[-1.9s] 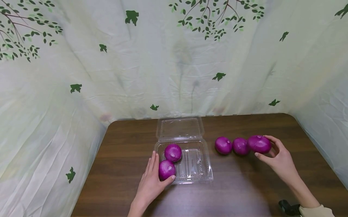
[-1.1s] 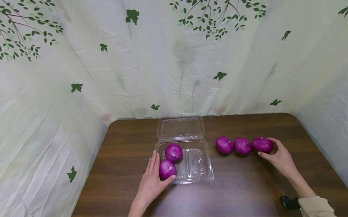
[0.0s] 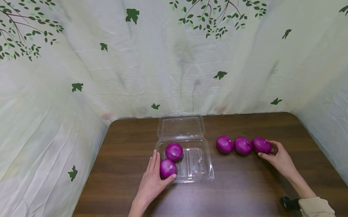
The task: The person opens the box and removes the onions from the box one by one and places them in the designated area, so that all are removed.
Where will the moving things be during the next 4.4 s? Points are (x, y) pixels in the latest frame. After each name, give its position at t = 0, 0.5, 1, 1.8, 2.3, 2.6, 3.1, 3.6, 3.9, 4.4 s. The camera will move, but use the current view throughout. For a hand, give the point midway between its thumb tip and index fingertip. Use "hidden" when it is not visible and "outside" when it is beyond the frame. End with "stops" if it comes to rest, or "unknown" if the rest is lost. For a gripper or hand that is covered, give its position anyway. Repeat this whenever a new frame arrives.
right hand: (259, 147) (263, 150) (249, 154) (219, 157) (197, 156) (186, 156) (176, 152) (172, 150) (170, 150) (169, 150)

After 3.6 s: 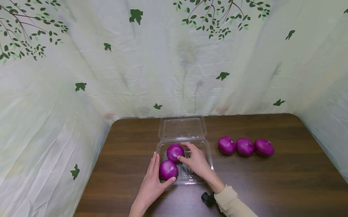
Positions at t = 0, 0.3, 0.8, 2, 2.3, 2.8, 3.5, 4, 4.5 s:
right hand: (174, 150) (171, 150) (171, 150) (168, 151) (166, 151) (166, 152) (168, 152) (172, 151) (178, 154)

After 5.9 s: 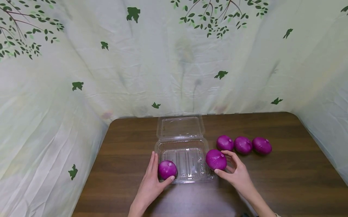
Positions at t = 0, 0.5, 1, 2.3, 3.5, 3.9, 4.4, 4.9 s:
purple onion: (216, 160) (226, 162) (230, 163) (228, 162) stops
right hand: (213, 160) (222, 162) (226, 163) (230, 161) (185, 169) (174, 167) (164, 166) (160, 169)

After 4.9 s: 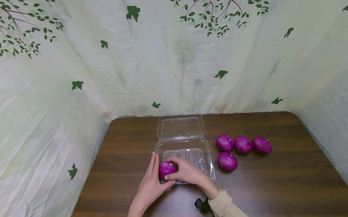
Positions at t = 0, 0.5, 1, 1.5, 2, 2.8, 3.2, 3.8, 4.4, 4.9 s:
purple onion: (168, 171) (170, 167) (173, 163) (179, 162) (189, 161) (214, 161) (227, 160) (241, 158) (250, 162) (251, 165)
right hand: (160, 169) (162, 166) (167, 161) (174, 161) (183, 160) (209, 159) (223, 159) (236, 156) (245, 160) (245, 162)

